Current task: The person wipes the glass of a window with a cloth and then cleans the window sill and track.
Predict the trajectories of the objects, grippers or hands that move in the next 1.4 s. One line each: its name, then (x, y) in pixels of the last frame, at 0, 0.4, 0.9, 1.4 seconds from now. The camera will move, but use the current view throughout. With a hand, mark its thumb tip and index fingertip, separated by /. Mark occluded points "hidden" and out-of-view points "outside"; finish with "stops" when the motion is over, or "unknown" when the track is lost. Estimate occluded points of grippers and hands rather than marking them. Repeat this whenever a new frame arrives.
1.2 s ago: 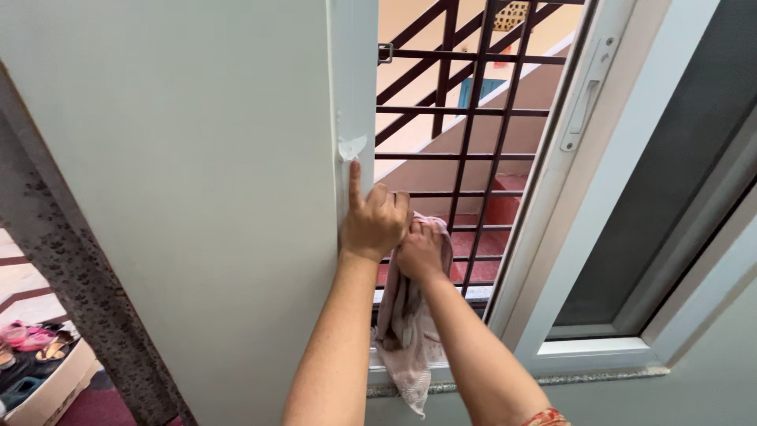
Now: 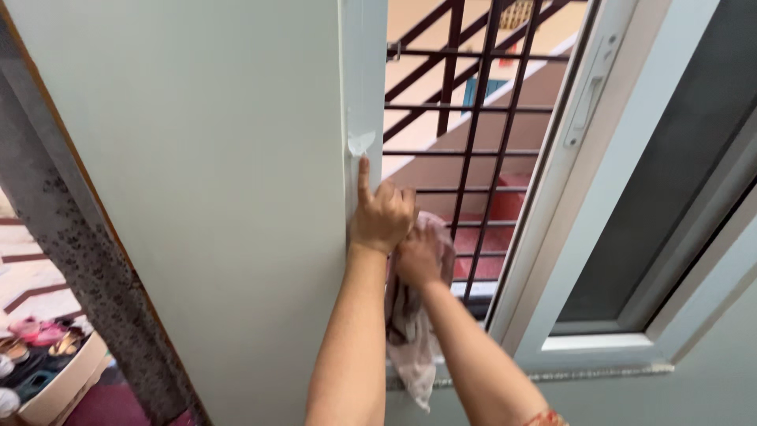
right hand: (399, 256)/(398, 244) (425, 278)/(418, 260) (398, 277)/(388, 266) (374, 273)/(372, 257)

